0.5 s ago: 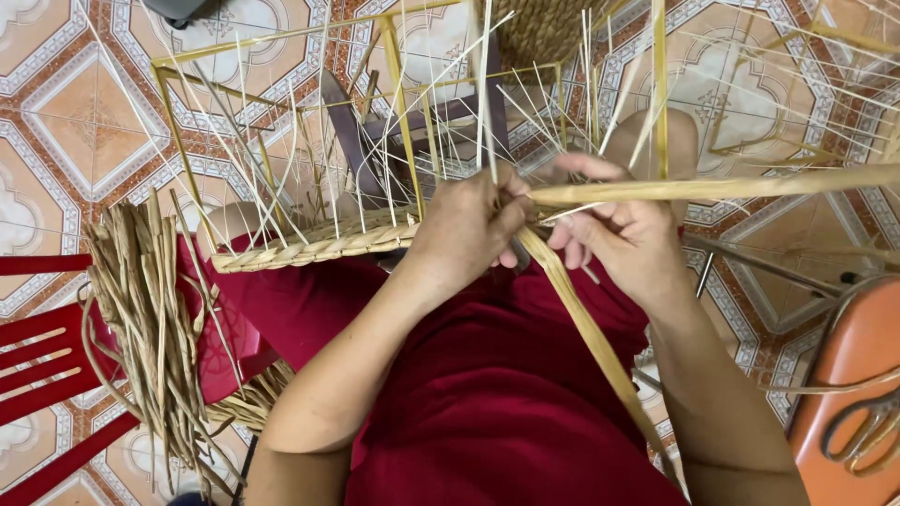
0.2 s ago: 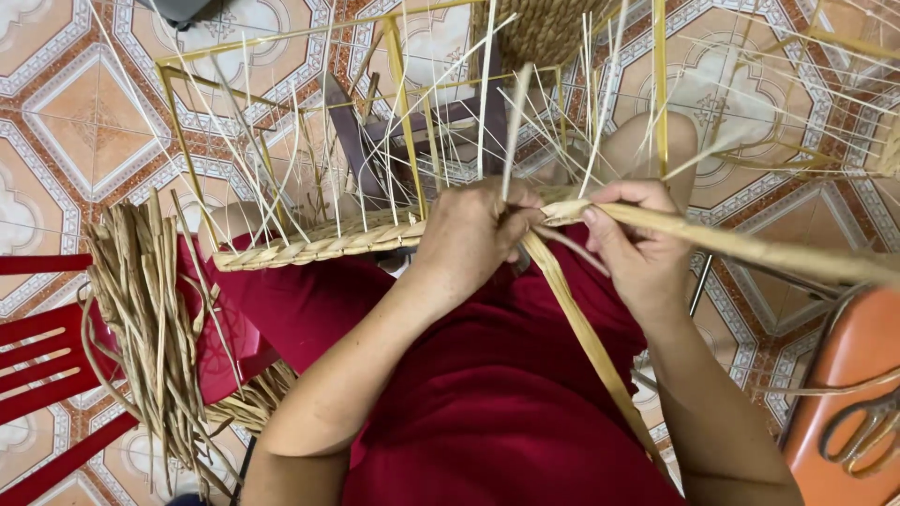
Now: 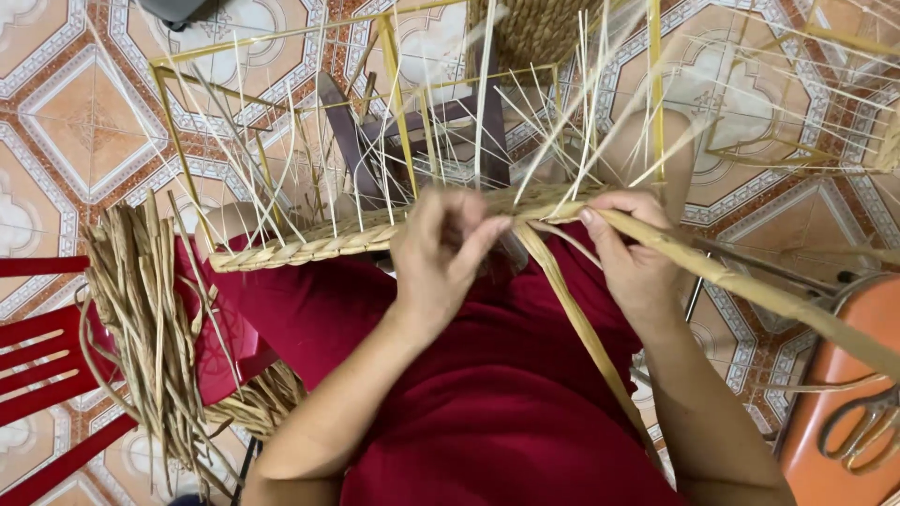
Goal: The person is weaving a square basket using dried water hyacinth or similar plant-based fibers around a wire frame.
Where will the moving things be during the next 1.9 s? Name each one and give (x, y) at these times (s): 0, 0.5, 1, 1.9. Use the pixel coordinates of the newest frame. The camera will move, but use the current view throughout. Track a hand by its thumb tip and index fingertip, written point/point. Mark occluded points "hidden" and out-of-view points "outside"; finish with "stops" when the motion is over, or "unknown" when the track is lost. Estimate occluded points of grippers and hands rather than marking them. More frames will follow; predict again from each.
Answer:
dried water hyacinth strand: (731, 281) (722, 229) (797, 238) (596, 255)
dried water hyacinth strand: (591, 342) (565, 287) (623, 231) (746, 112)
left hand: (499, 217)/(475, 213) (552, 202)/(549, 188) (573, 240)/(566, 221) (567, 203)/(569, 201)
right hand: (588, 213)/(598, 208) (546, 293)/(583, 221) (621, 242)/(587, 222) (587, 215)/(592, 160)

